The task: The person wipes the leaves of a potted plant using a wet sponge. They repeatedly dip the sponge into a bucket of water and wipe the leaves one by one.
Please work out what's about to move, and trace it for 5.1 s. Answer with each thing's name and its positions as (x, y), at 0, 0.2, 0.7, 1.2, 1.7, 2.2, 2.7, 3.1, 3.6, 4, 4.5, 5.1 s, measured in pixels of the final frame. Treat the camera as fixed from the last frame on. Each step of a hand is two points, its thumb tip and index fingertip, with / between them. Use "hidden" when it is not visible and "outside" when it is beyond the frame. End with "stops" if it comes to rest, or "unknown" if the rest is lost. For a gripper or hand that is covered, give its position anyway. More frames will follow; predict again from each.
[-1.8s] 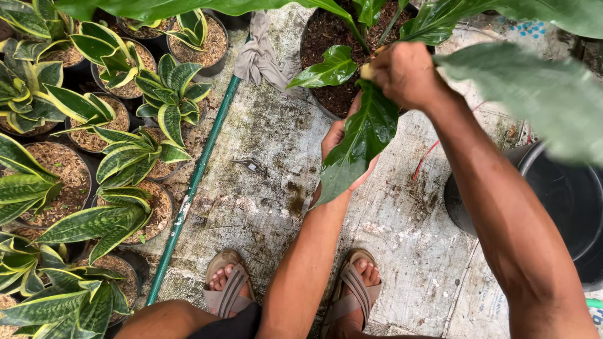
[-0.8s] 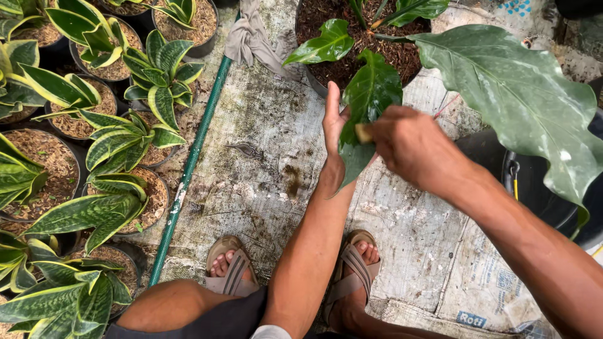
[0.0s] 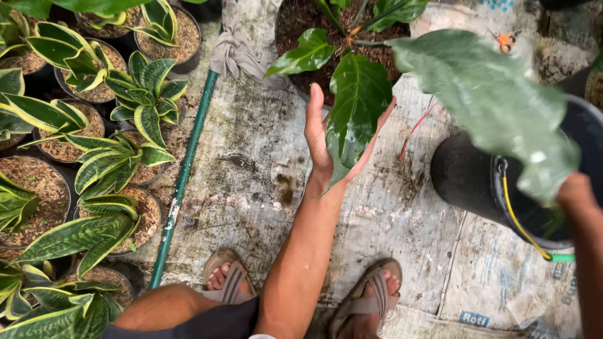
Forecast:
yellow sponge: (374, 117) (381, 111) (399, 94) (355, 100) (365, 144) (358, 167) (356, 168) (373, 146) (361, 128) (354, 118) (386, 166) (371, 164)
broad-leaved plant in black pot: (343, 42) (343, 42) (343, 42) (343, 42) (343, 42) (343, 42) (343, 42) (343, 42) (343, 42) (343, 42) (343, 42) (343, 27)
left hand: (310, 83)/(366, 72) (325, 91)/(366, 76) (335, 108)/(366, 86) (329, 104)/(352, 91) (332, 118)/(356, 110) (337, 114)/(368, 102) (343, 112)/(384, 105) (337, 112)/(361, 98) (310, 116)/(354, 88) (304, 119)/(363, 92) (308, 96)/(285, 84) (283, 46)/(268, 36)
right hand: (424, 173)/(419, 161) (427, 159)/(424, 146) (394, 112)/(393, 82) (364, 117)/(355, 101) (381, 153)/(371, 137) (364, 185)/(358, 170) (368, 176)/(363, 156) (396, 161)/(389, 145) (372, 141)/(364, 126) (361, 135)/(355, 121) (390, 168)/(398, 167) (389, 143)/(401, 138)

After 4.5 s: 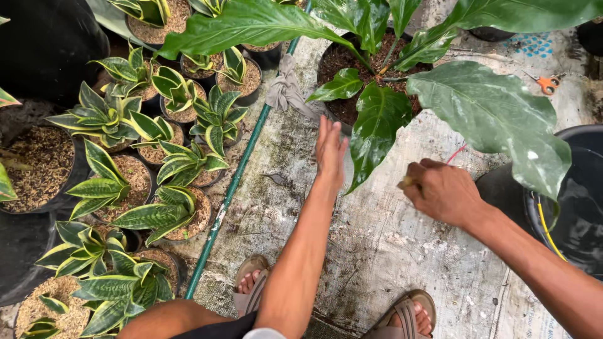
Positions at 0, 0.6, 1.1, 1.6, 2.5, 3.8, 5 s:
yellow sponge: (406, 183) (397, 187) (377, 91) (362, 80) (368, 75) (292, 108) hidden
broad-leaved plant in black pot: (374, 79) (372, 70) (376, 74) (362, 71) stops
left hand: (337, 122)/(321, 115) (320, 86)/(310, 80) (320, 95)/(329, 99) (321, 67)/(351, 70) (321, 71)/(356, 75) (269, 89)/(312, 90) (336, 119)/(362, 63)
right hand: (409, 184)/(418, 184) (416, 168)/(426, 162) (385, 94)/(383, 87) (374, 75)/(372, 68) (366, 73)/(371, 66) (299, 115)/(301, 114) (388, 131)/(387, 121)

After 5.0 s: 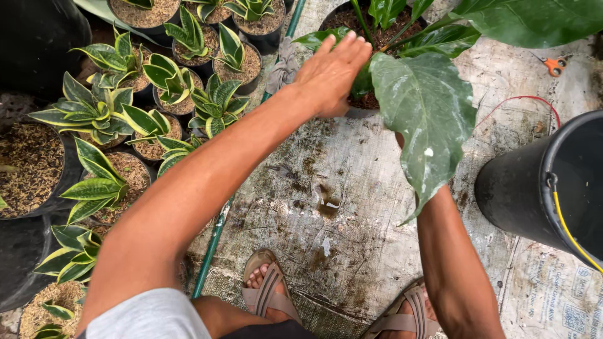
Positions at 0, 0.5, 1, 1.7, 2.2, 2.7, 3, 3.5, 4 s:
yellow sponge: hidden (360, 81) (375, 73) (379, 47) (365, 48) (366, 56) (329, 65) (324, 76) (351, 75)
left hand: (341, 104)/(368, 44) (335, 100)/(349, 62) (353, 44)/(363, 44) (343, 34)/(347, 49) (343, 43)/(356, 38) (329, 37)/(348, 55) (328, 36)/(348, 39) (340, 44)/(347, 58) (334, 38)/(346, 46)
right hand: (396, 115)/(395, 105) (378, 91)/(382, 79) (380, 62)/(382, 59) (385, 52)/(393, 38) (365, 50)/(377, 35) (357, 57)/(357, 53) (341, 71)/(340, 56) (321, 90)/(321, 72) (356, 73)/(350, 70)

